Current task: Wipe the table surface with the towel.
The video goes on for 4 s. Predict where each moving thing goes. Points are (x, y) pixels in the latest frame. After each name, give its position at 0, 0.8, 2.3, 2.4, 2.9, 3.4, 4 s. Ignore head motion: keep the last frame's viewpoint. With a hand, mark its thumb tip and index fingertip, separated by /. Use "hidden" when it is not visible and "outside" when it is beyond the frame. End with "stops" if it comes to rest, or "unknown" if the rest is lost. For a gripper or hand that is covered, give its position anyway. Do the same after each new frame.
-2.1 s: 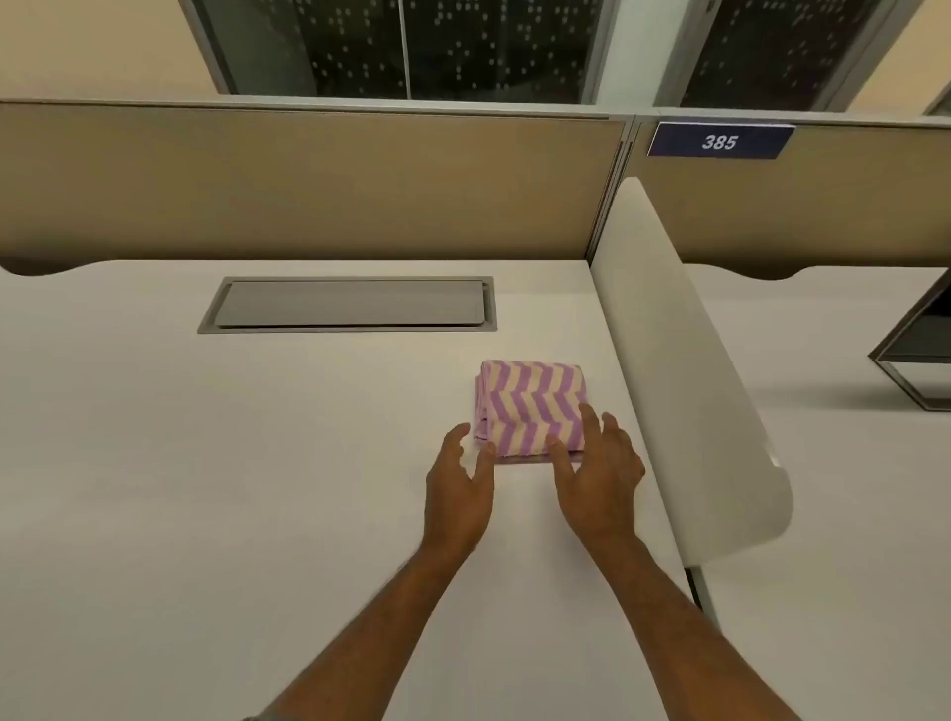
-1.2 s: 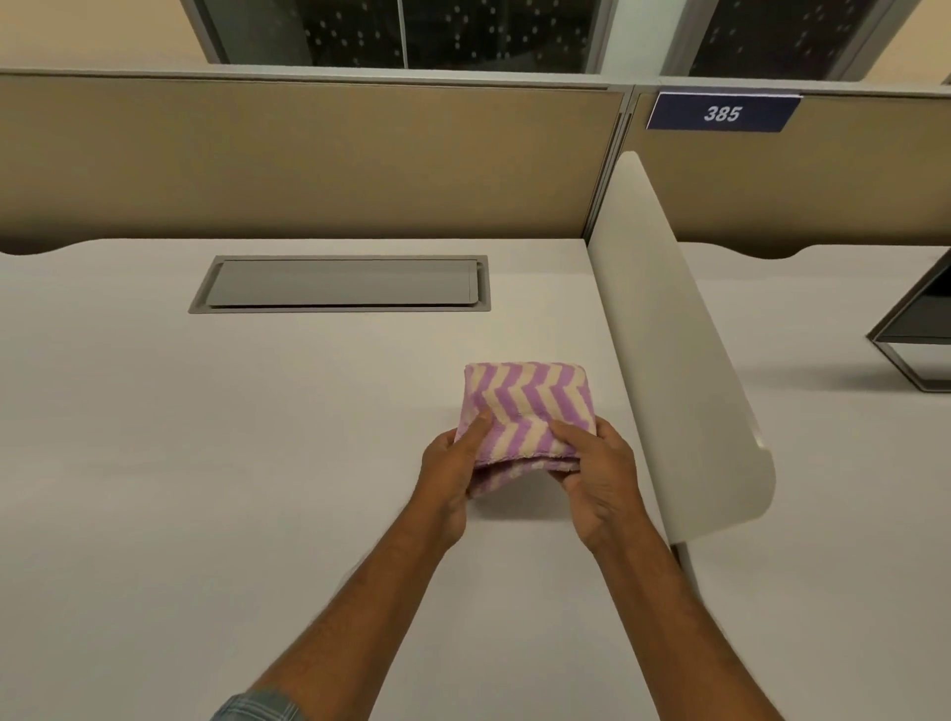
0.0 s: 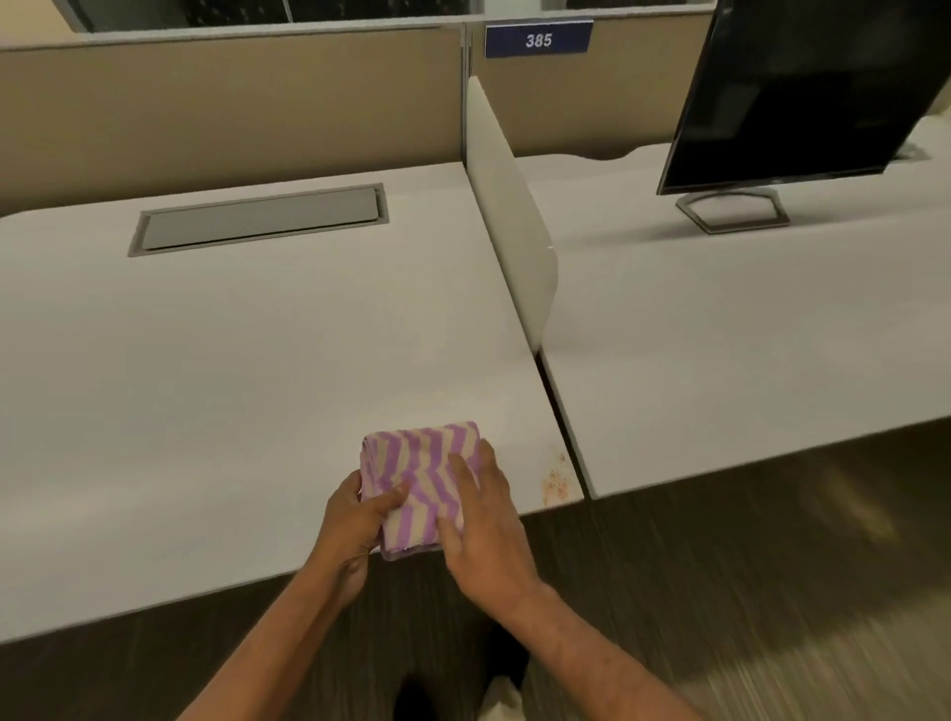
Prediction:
pink and cream zigzag towel: (422, 485) (439, 491) (501, 480) (510, 474) (531, 463) (536, 480) (505, 526)
left hand: (409, 479)/(394, 466) (414, 484)/(415, 480) (419, 498)/(400, 453) stops
right hand: (434, 508)/(453, 445) (427, 540)/(441, 477) (483, 519)/(491, 445) (489, 511)/(499, 440) (512, 498)/(526, 429) (520, 527)/(537, 457) (478, 551)/(516, 505)

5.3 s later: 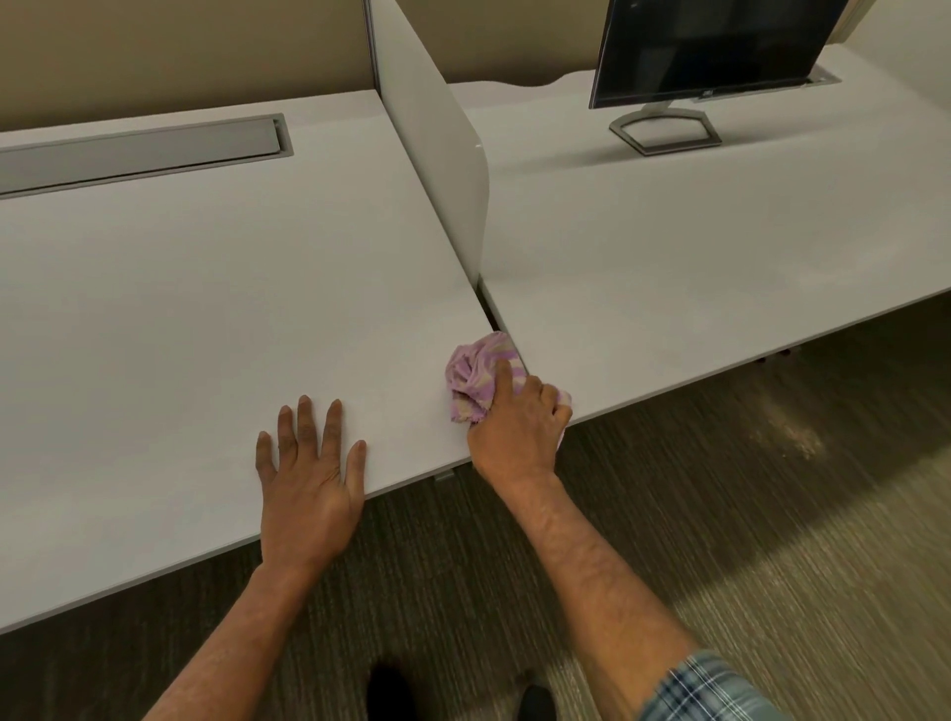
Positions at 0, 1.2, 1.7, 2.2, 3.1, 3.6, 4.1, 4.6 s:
pink and cream zigzag towel: (495, 382) (420, 489) (516, 472) (468, 499) (482, 401) (513, 443) (485, 392) (487, 437)
right hand: (476, 414)/(508, 358) (397, 512)/(443, 457) (510, 472)/(536, 445) (466, 503)/(480, 463) (448, 423)/(475, 357) (485, 495)/(509, 418) (451, 409)/(483, 349) (455, 465)/(481, 398)

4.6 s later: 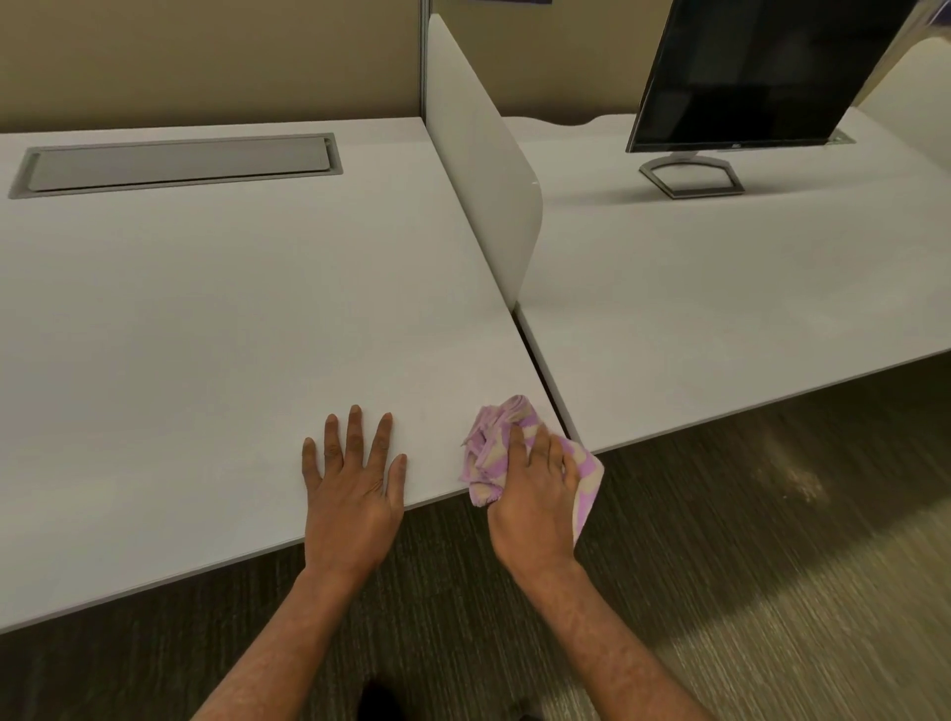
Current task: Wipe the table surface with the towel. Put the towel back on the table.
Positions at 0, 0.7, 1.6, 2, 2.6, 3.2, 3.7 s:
pink and cream zigzag towel: (525, 458) (430, 450) (379, 498) (327, 481) (328, 338) (385, 212) (390, 185)
left hand: (397, 461)/(380, 414) (358, 457)/(412, 471) (353, 481)/(361, 471) (284, 461)/(301, 450) (284, 365)/(279, 352) (359, 231)/(335, 224) (371, 203)/(348, 193)
right hand: (492, 484)/(520, 420) (435, 467)/(436, 414) (390, 597)/(443, 445) (387, 465)/(398, 453) (378, 326)/(388, 321) (420, 214)/(437, 185) (422, 191)/(429, 174)

